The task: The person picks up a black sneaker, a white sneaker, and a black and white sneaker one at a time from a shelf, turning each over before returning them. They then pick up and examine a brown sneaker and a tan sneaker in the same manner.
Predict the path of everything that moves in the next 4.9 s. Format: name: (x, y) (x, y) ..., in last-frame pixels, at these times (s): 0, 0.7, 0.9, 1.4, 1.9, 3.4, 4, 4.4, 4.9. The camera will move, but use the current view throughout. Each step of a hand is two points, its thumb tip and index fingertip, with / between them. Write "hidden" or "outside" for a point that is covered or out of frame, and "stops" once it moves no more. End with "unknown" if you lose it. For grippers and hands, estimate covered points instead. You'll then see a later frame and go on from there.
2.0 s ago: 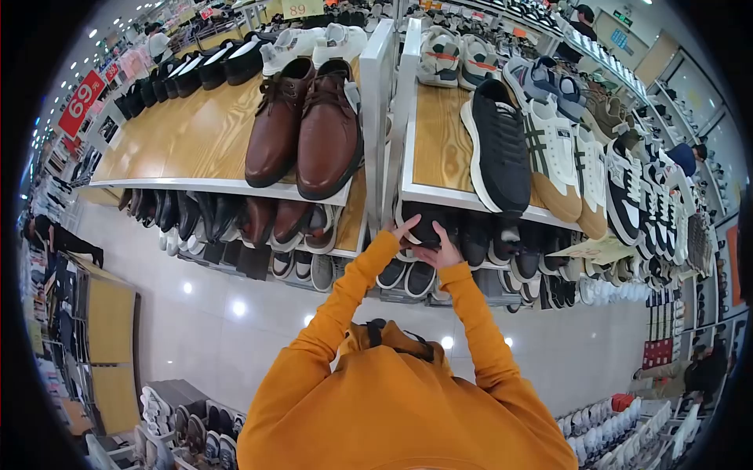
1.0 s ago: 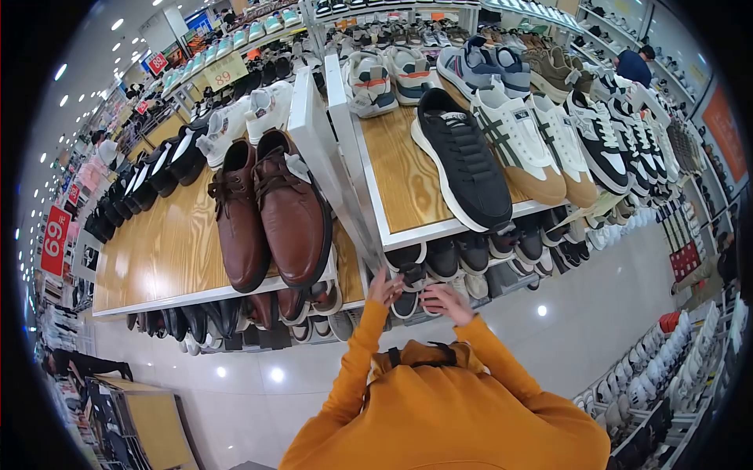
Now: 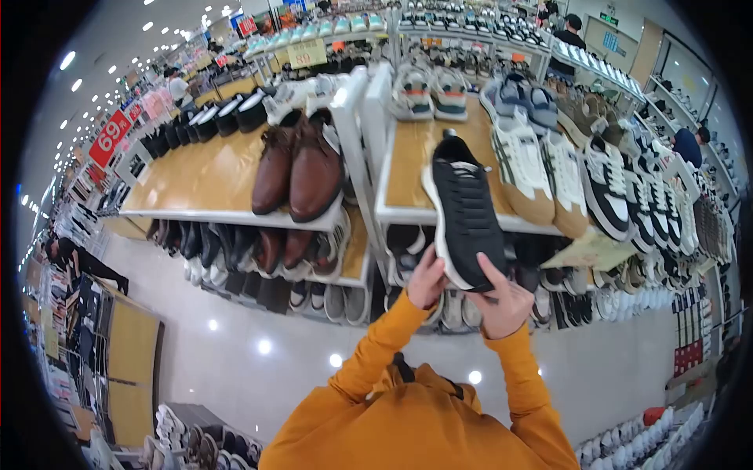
black sneaker with white sole: (465, 214) (465, 357) (476, 328) (443, 253) (443, 257) (463, 255) stops
white sneaker with tan toe: (521, 168) (521, 168) (521, 168) (521, 168) (521, 168) (554, 179) (557, 353) (557, 314) (511, 257)
left hand: (439, 257)/(446, 238) (463, 394)/(448, 368) (475, 367)/(460, 338) (436, 287)/(428, 279) (445, 296)/(446, 292) (512, 232)/(508, 221) (517, 386)/(503, 371) (522, 348)/(507, 336) (480, 316)/(475, 311)
right hand: (472, 293)/(485, 256) (487, 393)/(490, 376) (486, 360)/(484, 353) (452, 252)/(453, 249) (457, 260)/(463, 250) (542, 236)/(549, 213) (542, 389)/(545, 369) (531, 349)/(523, 338) (491, 275)/(489, 267)

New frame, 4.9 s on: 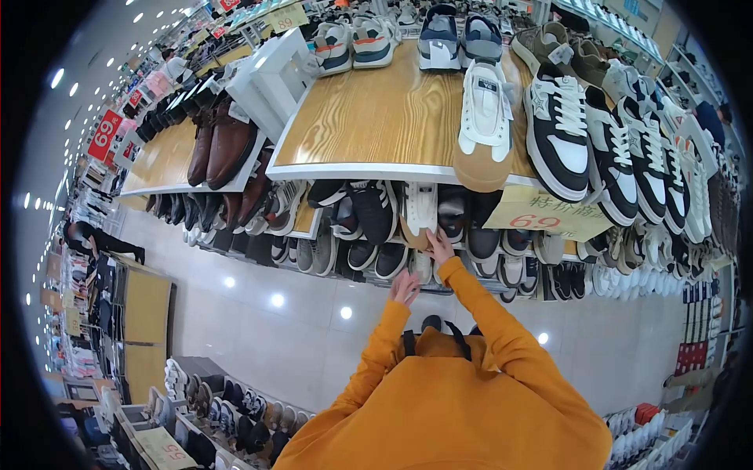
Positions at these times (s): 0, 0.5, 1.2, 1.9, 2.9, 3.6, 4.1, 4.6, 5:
white sneaker with tan toe: (484, 123) (484, 123) (485, 126) (463, 279) (455, 219) stops
black and white sneaker: (558, 133) (558, 133) (558, 133) (558, 133) (558, 133) (558, 130) (555, 174) (519, 291) (529, 336)
left hand: (402, 277)/(406, 270) (422, 248)/(431, 241) (441, 184)/(463, 182) (448, 321)/(445, 289) (434, 276)/(438, 270) (497, 245)/(513, 236) (490, 257)/(507, 244) (521, 351)/(517, 320) (526, 372)/(520, 356)
right hand: (428, 232)/(432, 223) (438, 256)/(443, 244) (500, 194)/(497, 168) (460, 325)/(475, 299) (471, 245)/(477, 236) (566, 205)/(586, 172) (567, 255)/(575, 226) (561, 381)/(588, 347) (537, 380)/(534, 360)

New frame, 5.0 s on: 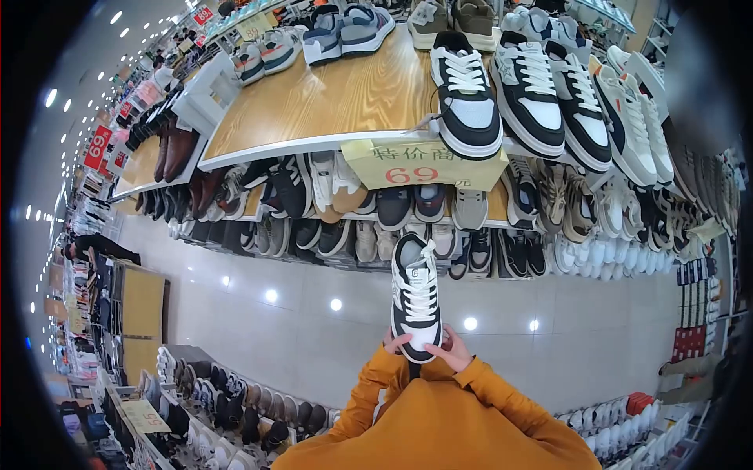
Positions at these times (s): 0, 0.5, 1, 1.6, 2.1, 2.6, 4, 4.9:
black and white sneaker: (416, 297) (395, 199) (386, 202) (392, 193) stops
black and white sneaker: (465, 95) (465, 95) (465, 95) (464, 93) (467, 121) (472, 211) (430, 192) (430, 192)
left hand: (409, 335)/(412, 319) (379, 236)/(375, 224) (373, 240)/(381, 237) (436, 155)/(445, 151) (445, 174)/(442, 169) (459, 290)/(445, 267) (438, 239)/(443, 246) (541, 131)/(539, 143)
right hand: (428, 346)/(432, 327) (402, 237)/(416, 222) (391, 214)/(404, 207) (479, 203)/(489, 175) (511, 247)/(502, 227) (487, 274)/(483, 230) (450, 193)/(452, 192) (575, 208)/(561, 191)

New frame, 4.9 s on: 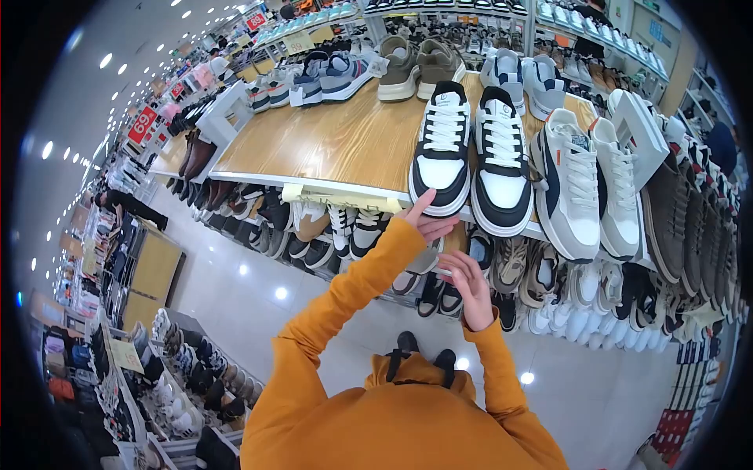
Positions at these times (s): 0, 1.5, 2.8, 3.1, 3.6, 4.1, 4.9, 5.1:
black and white sneaker: (441, 150) (421, 248) (426, 240) stops
black and white sneaker: (501, 162) (501, 162) (501, 162) (483, 188) (481, 248) (482, 275) (479, 251) (478, 255)
left hand: (426, 191)/(442, 202) (398, 292)/(396, 285) (476, 202)/(482, 216) (453, 235)/(456, 241) (461, 324)/(451, 289) (466, 322)/(458, 313) (460, 281)/(474, 261) (471, 269)/(466, 257)
right hand: (456, 273)/(453, 252) (422, 268)/(423, 260) (519, 248)/(504, 238) (517, 244)/(489, 239) (474, 322)/(485, 289) (476, 315)/(479, 311) (487, 254)/(477, 263) (489, 261)/(475, 269)

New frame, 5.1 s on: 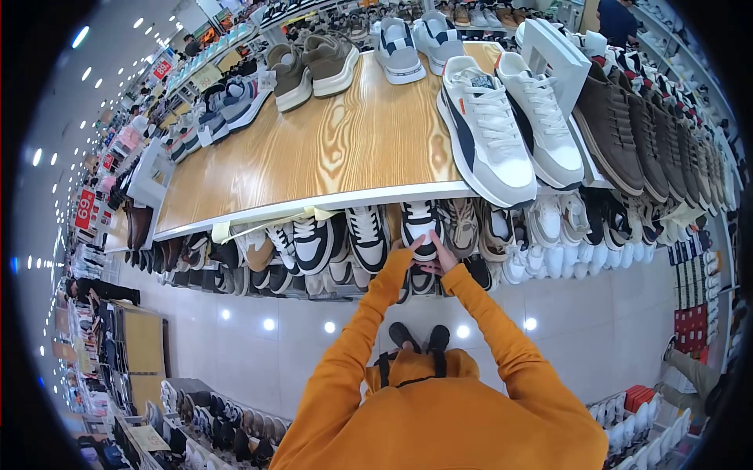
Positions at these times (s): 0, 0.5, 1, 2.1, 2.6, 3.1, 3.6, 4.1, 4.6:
white and grey sneaker with navy stripe: (487, 132) (487, 132) (482, 133) (489, 281) (466, 218) (486, 231) stops
white and grey sneaker with navy stripe: (542, 122) (542, 122) (542, 122) (542, 122) (542, 122) (542, 122) (558, 130) (555, 209) (554, 296)
left hand: (421, 245)/(413, 235) (420, 263)/(420, 260) (477, 188)/(485, 192) (478, 320)/(473, 297) (445, 326)/(435, 303) (480, 340)/(482, 326) (519, 257)/(522, 242) (582, 281)/(544, 245) (478, 268)/(461, 263)
right hand: (434, 232)/(425, 245) (472, 259)/(482, 248) (530, 212)/(525, 178) (492, 313)/(502, 299) (475, 228)/(483, 218) (531, 272)/(547, 247) (587, 208)/(601, 181) (592, 259)/(584, 232) (569, 323)/(563, 309)

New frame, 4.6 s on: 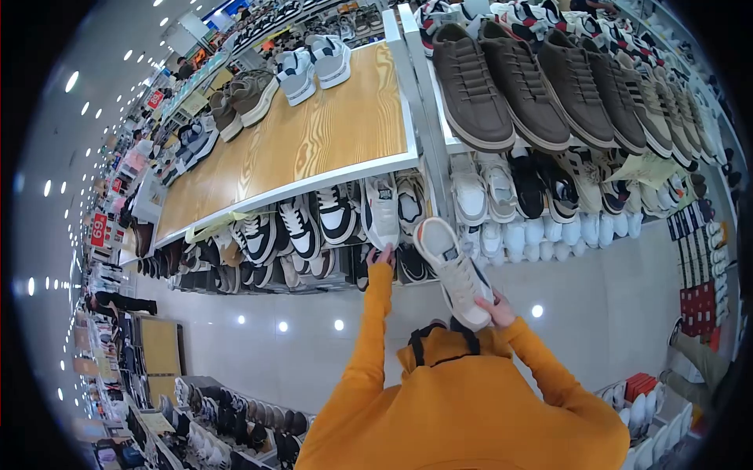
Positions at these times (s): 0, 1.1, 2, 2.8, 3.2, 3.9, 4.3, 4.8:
white and grey sneaker with navy stripe: (453, 273) (409, 195) (402, 193) stops
brown lace-up sneaker: (471, 88) (471, 88) (471, 88) (470, 84) (470, 135) (481, 248) (508, 290) (515, 268)
left hand: (384, 249)/(375, 246) (373, 223)/(373, 224) (387, 249)/(381, 250) (495, 153)/(510, 126) (466, 220)/(481, 200) (496, 326)/(459, 280) (512, 355)/(489, 310) (524, 331)/(502, 294)
right hand: (477, 301)/(477, 287) (416, 194)/(419, 203) (410, 185)/(425, 182) (498, 272)/(493, 266) (508, 250)/(486, 245) (493, 298)/(501, 260) (516, 319)/(518, 303) (527, 295)/(528, 281)

